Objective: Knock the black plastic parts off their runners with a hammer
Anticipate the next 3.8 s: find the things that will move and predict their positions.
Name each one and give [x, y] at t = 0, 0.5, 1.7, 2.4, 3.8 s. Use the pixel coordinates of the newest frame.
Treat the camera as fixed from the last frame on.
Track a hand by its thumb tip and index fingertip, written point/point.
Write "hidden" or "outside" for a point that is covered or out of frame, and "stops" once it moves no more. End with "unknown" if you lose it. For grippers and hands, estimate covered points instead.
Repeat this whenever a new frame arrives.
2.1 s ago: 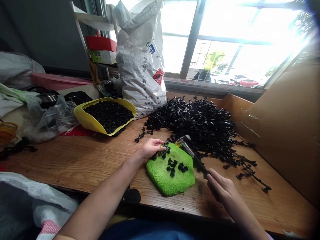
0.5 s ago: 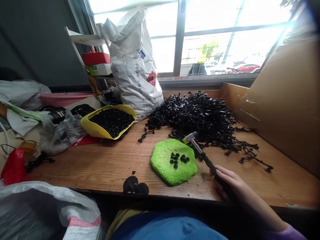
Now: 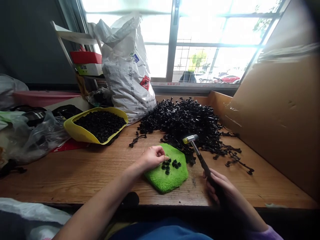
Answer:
black plastic runner with parts: [137, 139] [137, 139] [133, 153] [135, 152] [157, 157]
left hand: [167, 156]/[163, 157] [161, 154]/[161, 156] [131, 152]/[135, 150] [141, 153]/[140, 153] [161, 153]/[160, 152]

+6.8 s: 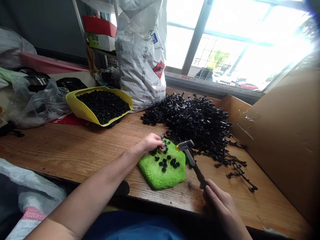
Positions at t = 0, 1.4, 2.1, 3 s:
yellow-tipped hammer: [198, 173] [189, 163] [199, 179] [191, 176]
black plastic runner with parts: [161, 146] [160, 146] [153, 161] [154, 161]
left hand: [166, 145]/[163, 146] [166, 145]/[164, 145] [162, 157]/[159, 159] [162, 156]/[158, 159]
right hand: [208, 187]/[202, 189] [198, 174]/[197, 178] [209, 195]/[204, 197] [205, 192]/[202, 193]

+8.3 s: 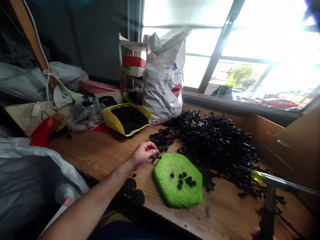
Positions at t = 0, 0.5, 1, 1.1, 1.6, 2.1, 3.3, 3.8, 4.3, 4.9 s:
yellow-tipped hammer: hidden hidden hidden [266, 223] [247, 216] [218, 202] [229, 215] [225, 218] [225, 215] [228, 213]
black plastic runner with parts: [154, 156] [160, 159] [168, 169] [168, 170] [169, 170] [170, 170] [175, 193] [178, 191] stops
left hand: [159, 150]/[157, 151] [164, 156]/[161, 159] [170, 162]/[167, 163] [171, 162]/[167, 163] [171, 163]/[168, 164] [172, 163]/[167, 163] [181, 186]/[173, 186] [184, 183]/[176, 183] stops

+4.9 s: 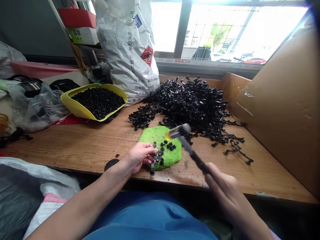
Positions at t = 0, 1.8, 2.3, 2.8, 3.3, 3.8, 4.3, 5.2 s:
yellow-tipped hammer: [198, 161] hidden hidden [205, 152] [203, 156] [192, 156] [188, 158] [192, 158]
black plastic runner with parts: hidden hidden hidden [123, 121] [126, 148] [127, 151] [122, 148] [140, 142]
left hand: [161, 150]/[154, 152] [111, 128]/[115, 126] [140, 116]/[140, 114] [123, 122]/[125, 121] [129, 146]/[127, 138] [133, 148]/[133, 146] [120, 143]/[127, 143] [142, 142]/[140, 137]

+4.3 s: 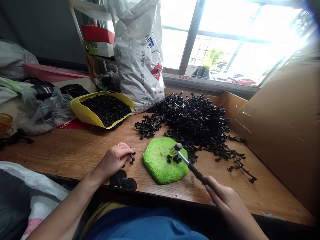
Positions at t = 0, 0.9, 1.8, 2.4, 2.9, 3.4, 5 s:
yellow-tipped hammer: [195, 172] [201, 173] [202, 172] [193, 169] [204, 177] [201, 176] hidden
black plastic runner with parts: [130, 158] [149, 153] [161, 152] [160, 151] [163, 162] [164, 162] hidden
left hand: [128, 152]/[135, 152] [151, 153]/[148, 148] [166, 151]/[159, 146] [163, 151]/[158, 146] [168, 161]/[164, 156] [169, 162]/[165, 156] unknown
right hand: [204, 185]/[203, 187] [210, 188]/[201, 185] [212, 185]/[204, 181] [203, 182]/[202, 188] [215, 190]/[210, 195] [212, 192]/[209, 198] unknown

